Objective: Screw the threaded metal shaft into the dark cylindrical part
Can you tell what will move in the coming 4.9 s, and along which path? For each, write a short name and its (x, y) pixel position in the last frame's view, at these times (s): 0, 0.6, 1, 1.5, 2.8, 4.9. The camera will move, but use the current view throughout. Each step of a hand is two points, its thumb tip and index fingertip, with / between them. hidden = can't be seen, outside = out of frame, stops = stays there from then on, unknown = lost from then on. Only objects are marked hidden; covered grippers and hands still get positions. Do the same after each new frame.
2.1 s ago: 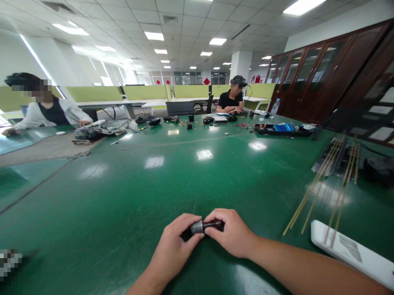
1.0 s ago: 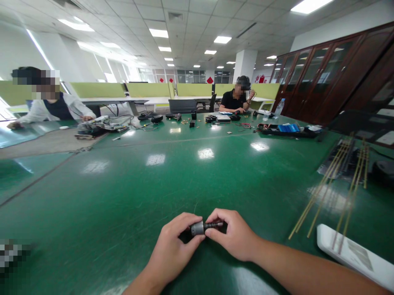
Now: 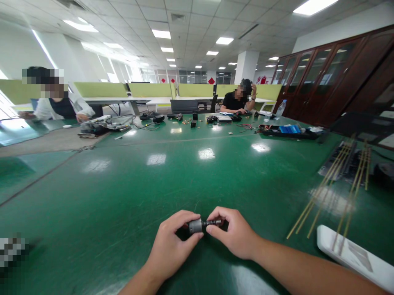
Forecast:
gray metal cylindrical part with dark threaded shaft: (201, 225) (199, 223) (198, 223) (197, 221) (172, 203) hidden
left hand: (199, 232)/(201, 220) (198, 230)/(198, 216) (197, 229)/(197, 216) (196, 228)/(196, 215) (175, 209)/(171, 197) unknown
right hand: (210, 228)/(209, 226) (211, 226)/(210, 224) (212, 225)/(211, 222) (212, 222)/(214, 221) (226, 200)/(223, 216) (217, 275)/(203, 266)

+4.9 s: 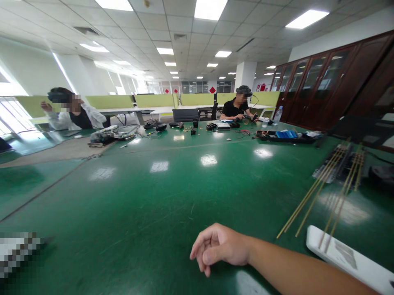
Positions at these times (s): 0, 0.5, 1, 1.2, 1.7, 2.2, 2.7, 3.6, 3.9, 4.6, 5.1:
right hand: (203, 262)/(193, 258) (203, 264)/(193, 259) (201, 253)/(194, 244) (207, 233)/(201, 215) (207, 232)/(200, 219) (202, 233)/(197, 226) (201, 232)/(197, 228) stops

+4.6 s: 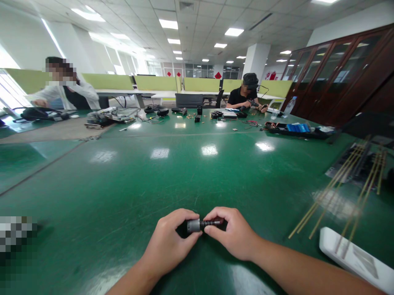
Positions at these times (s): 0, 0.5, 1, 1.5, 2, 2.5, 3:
gray metal cylindrical part with dark threaded shaft: (199, 225) (200, 224) (199, 224) (198, 222) (195, 220) (194, 219) (192, 217)
left hand: (197, 230)/(199, 219) (198, 229)/(199, 218) (197, 228)/(198, 217) (196, 228)/(197, 217) (194, 226)/(194, 214) (191, 224)/(192, 213) (190, 223)/(191, 211)
right hand: (208, 229)/(204, 225) (207, 228)/(206, 225) (208, 226)/(207, 225) (208, 224)/(208, 224) (209, 221)/(209, 221) (210, 219)/(210, 220) (210, 218)/(211, 217)

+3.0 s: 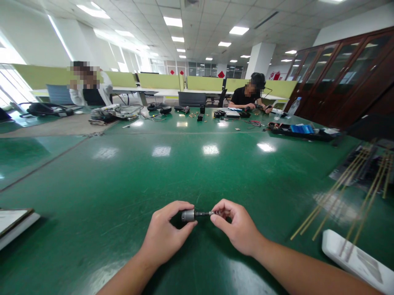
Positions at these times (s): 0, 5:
right hand: (212, 216)/(213, 216) (215, 259)/(202, 253)

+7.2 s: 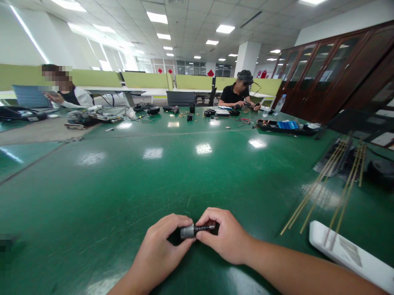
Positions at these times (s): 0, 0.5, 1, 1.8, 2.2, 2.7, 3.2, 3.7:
gray metal cylindrical part with dark threaded shaft: (193, 231) (193, 231) (192, 229) (188, 227) (187, 227) (185, 225) stops
left hand: (190, 235)/(192, 224) (190, 235)/(191, 225) (189, 234)/(190, 223) (184, 232)/(187, 222) (185, 231)/(186, 221) (183, 231)/(184, 220) stops
right hand: (201, 235)/(200, 231) (201, 235)/(200, 232) (199, 234)/(199, 229) (200, 231)/(200, 228) (200, 230)/(200, 228) (199, 228)/(201, 226) (201, 226)/(203, 225) (203, 223)/(207, 222)

